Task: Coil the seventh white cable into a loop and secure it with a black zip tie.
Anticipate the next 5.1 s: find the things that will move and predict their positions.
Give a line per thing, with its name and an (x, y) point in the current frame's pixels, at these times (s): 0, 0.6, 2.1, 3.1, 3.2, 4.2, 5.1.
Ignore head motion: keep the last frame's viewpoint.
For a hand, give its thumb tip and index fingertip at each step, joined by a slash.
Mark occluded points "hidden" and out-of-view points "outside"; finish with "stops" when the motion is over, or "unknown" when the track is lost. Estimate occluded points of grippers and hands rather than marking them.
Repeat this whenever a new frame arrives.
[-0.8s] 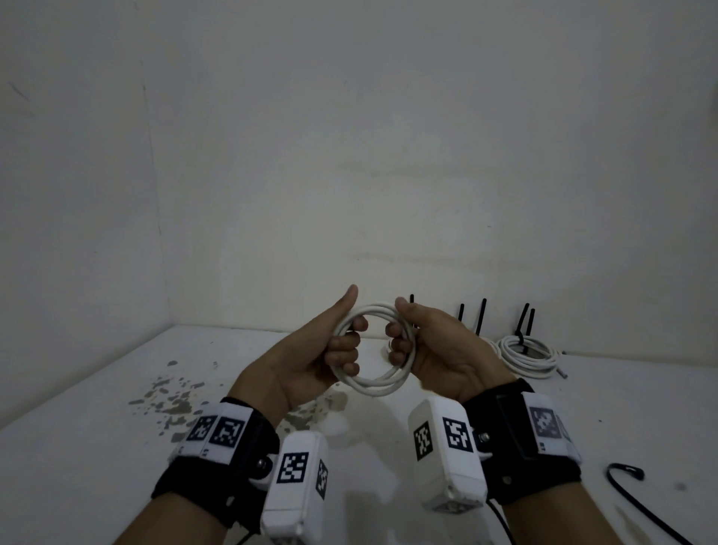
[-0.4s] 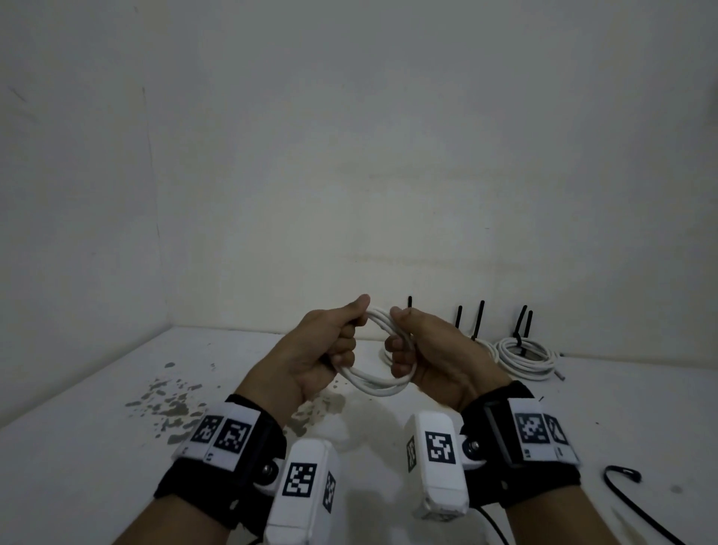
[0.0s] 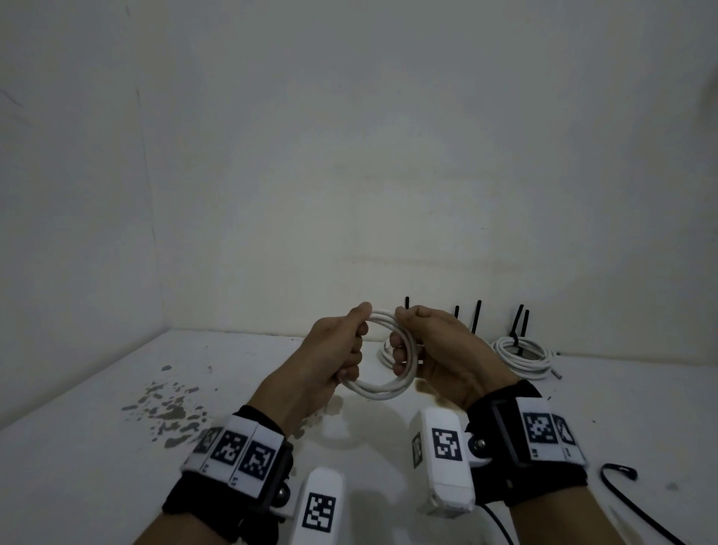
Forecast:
white coiled cable: (381, 391) (389, 415) (514, 456) (396, 410) (394, 407) (374, 392) (398, 404)
black zip tie: (634, 506) (634, 506) (511, 360) (409, 342) (412, 343) (398, 344) (399, 336)
left hand: (371, 303)/(360, 332) (375, 327)/(374, 358) (487, 359)/(497, 392) (395, 325)/(398, 326) (396, 322)/(397, 319) (384, 322)/(391, 316) (399, 305)/(410, 330)
right hand: (395, 312)/(391, 327) (436, 337)/(433, 359) (508, 384)/(510, 381) (411, 316)/(420, 321) (418, 312)/(420, 315) (412, 306)/(404, 307) (403, 293)/(402, 314)

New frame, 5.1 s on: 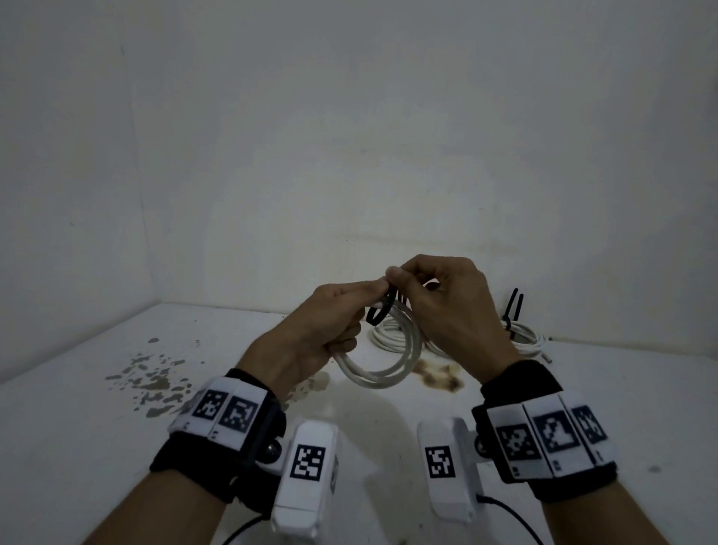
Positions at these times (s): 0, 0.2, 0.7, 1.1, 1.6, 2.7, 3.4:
white coiled cable: (380, 380) (395, 390) (397, 400) (401, 395) (389, 383) (356, 376) (348, 345)
black zip tie: (383, 309) (383, 307) (407, 310) (427, 291) (416, 291) (365, 284) (361, 295)
left hand: (386, 280)/(396, 305) (389, 280)/(385, 299) (394, 303)/(384, 322) (420, 301)/(423, 318) (404, 308)/(411, 311) (338, 293)/(333, 316) (331, 327)/(334, 326)
right hand: (390, 267)/(389, 289) (390, 260)/(394, 278) (413, 248)/(421, 276) (443, 232)/(445, 257) (431, 238)/(437, 260) (381, 357)/(384, 341) (368, 333)/(365, 340)

